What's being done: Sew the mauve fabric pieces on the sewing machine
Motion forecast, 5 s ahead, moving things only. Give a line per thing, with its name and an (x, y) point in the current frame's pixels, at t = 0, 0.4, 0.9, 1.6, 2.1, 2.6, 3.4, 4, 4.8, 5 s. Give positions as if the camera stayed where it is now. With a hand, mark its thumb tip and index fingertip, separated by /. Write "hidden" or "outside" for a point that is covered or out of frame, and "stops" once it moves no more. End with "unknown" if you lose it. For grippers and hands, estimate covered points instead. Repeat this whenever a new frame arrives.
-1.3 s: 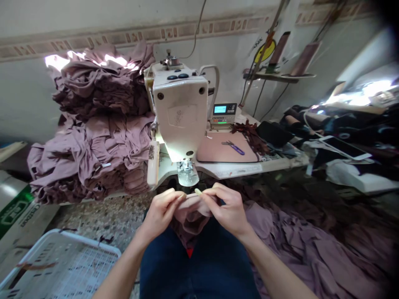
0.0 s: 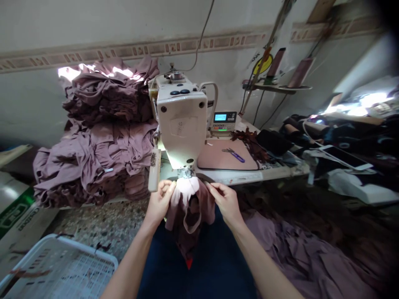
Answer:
mauve fabric piece: (190, 202) (180, 197) (199, 233) (197, 225) (195, 210) (195, 195) (208, 208) (259, 237) hidden hidden
mauve fabric piece: hidden hidden hidden hidden hidden hidden hidden (93, 172) (191, 229) (202, 240)
left hand: (176, 184)/(173, 188) (169, 182)/(166, 189) (182, 211)/(180, 216) (186, 211)/(191, 212) (183, 192)/(180, 200) (185, 175)/(176, 178) (87, 183)/(83, 182) (93, 184)/(82, 181) (191, 234)/(187, 241) (198, 233)/(193, 241)
right hand: (208, 185)/(207, 189) (184, 202)/(179, 209) (194, 224)/(196, 234) (199, 209)/(201, 218) (198, 188)/(200, 196) (202, 174)/(202, 182) (227, 201)/(234, 217) (256, 204)/(259, 210) (195, 236)/(198, 238) (201, 230)/(204, 235)

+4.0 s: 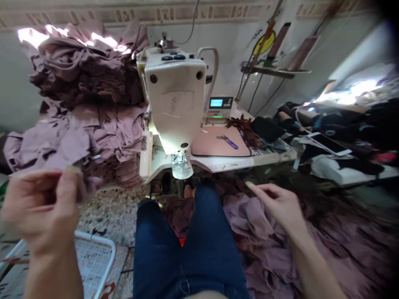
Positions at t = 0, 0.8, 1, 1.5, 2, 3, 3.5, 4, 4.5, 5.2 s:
mauve fabric piece: (74, 158) (185, 212) (195, 221) (184, 210) (184, 201) (182, 186) (174, 185) (191, 233) (189, 214) (185, 196)
left hand: (76, 171)/(61, 169) (184, 217)/(181, 224) (191, 216)/(187, 223) (178, 196)/(182, 200) (175, 177)/(173, 184) (165, 170)/(159, 176) (163, 174)/(162, 180) (193, 227)/(188, 224) (180, 198)/(184, 196) (176, 171)/(169, 172)
right hand: (247, 187)/(250, 192) (189, 218)/(192, 220) (195, 213)/(197, 217) (196, 195)/(195, 203) (192, 174)/(195, 183) (203, 173)/(202, 180) (181, 187)/(180, 191) (187, 229)/(192, 236) (195, 195)/(199, 204) (196, 168)/(198, 176)

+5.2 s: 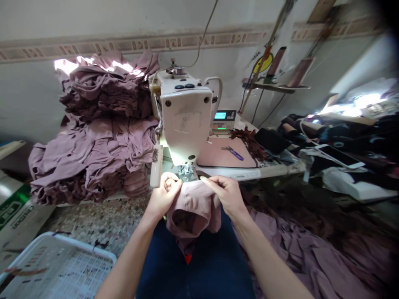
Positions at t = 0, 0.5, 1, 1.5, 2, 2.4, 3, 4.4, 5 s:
mauve fabric piece: (193, 208) (197, 193) (207, 207) (239, 227) (254, 232) (254, 232) hidden hidden hidden
mauve fabric piece: hidden hidden hidden (68, 155) (140, 218) (173, 222) (202, 242) (190, 206) (194, 198)
left hand: (184, 182)/(177, 183) (181, 172)/(176, 175) (91, 179)/(85, 175) (59, 179)/(52, 177) (138, 198)/(132, 193) (154, 203)/(150, 199) (197, 236)/(199, 243) (182, 185)/(178, 189) (183, 176)/(176, 175)
right hand: (203, 179)/(205, 187) (207, 175)/(208, 181) (229, 198)/(226, 208) (253, 203)/(256, 207) (183, 252)/(186, 237) (181, 231)/(185, 233) (197, 230)/(198, 229) (199, 183)/(203, 192) (201, 174)/(204, 185)

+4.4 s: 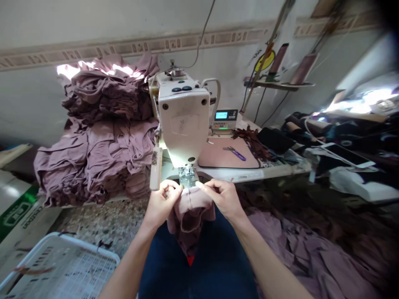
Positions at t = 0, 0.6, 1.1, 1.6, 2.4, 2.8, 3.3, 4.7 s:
mauve fabric piece: (191, 208) (197, 200) (194, 197) (178, 198) (202, 257) (202, 236) (191, 226) (196, 210)
left hand: (182, 187)/(179, 191) (183, 177)/(177, 177) (181, 174)/(175, 174) (168, 183)/(165, 185) (198, 225)/(196, 238) (191, 222)/(188, 229) (185, 206)/(190, 209) (182, 182)/(176, 188)
right hand: (200, 185)/(204, 194) (202, 176)/(205, 186) (203, 175)/(205, 184) (188, 201)/(183, 207) unknown

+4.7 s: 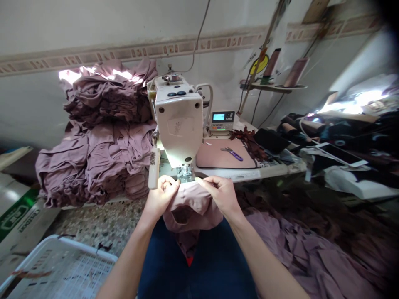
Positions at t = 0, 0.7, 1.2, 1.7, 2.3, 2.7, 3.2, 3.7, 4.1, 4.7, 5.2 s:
mauve fabric piece: (192, 207) (190, 200) (198, 206) (245, 236) (249, 232) (249, 232) hidden hidden hidden hidden hidden
mauve fabric piece: hidden hidden hidden (61, 163) (97, 220) (180, 223) (203, 233) (188, 228) (191, 224) (191, 206) (194, 198)
left hand: (180, 182)/(174, 188) (167, 181)/(166, 184) (73, 175)/(71, 173) (52, 176)/(42, 189) (140, 207)/(128, 190) (168, 213)/(166, 210) (192, 226)/(189, 238) (182, 212)/(184, 207) (179, 203)/(182, 212) (182, 179)/(175, 182) (184, 172)/(176, 174)
right hand: (198, 179)/(200, 188) (208, 192)/(212, 201) (217, 203)/(218, 213) (256, 216)/(256, 215) (153, 267)/(157, 239) (180, 227)/(186, 238) (198, 227)/(201, 224) (197, 209)/(199, 218) (197, 201)/(198, 211) (200, 179)/(202, 189) (202, 174)/(204, 183)

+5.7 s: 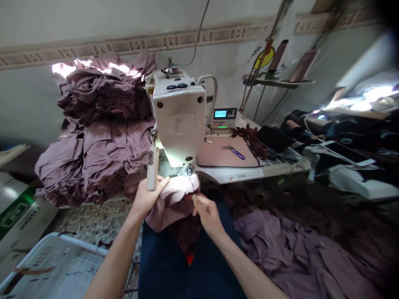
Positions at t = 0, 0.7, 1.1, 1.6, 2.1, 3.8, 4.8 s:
mauve fabric piece: (173, 202) (191, 235) (197, 237) (192, 221) (193, 212) (250, 233) (252, 235)
mauve fabric piece: hidden hidden hidden hidden hidden (56, 164) (188, 221)
left hand: (169, 180)/(164, 186) (188, 215)/(186, 223) (188, 217)/(185, 221) (182, 199)/(185, 205) (182, 185)/(175, 191) (32, 169)/(21, 184) (169, 212)/(169, 212)
right hand: (194, 196)/(190, 207) (192, 235)/(192, 244) (202, 215)/(206, 224) (203, 197)/(206, 207) (203, 181)/(205, 189) (262, 205)/(265, 206) (177, 232)/(181, 238)

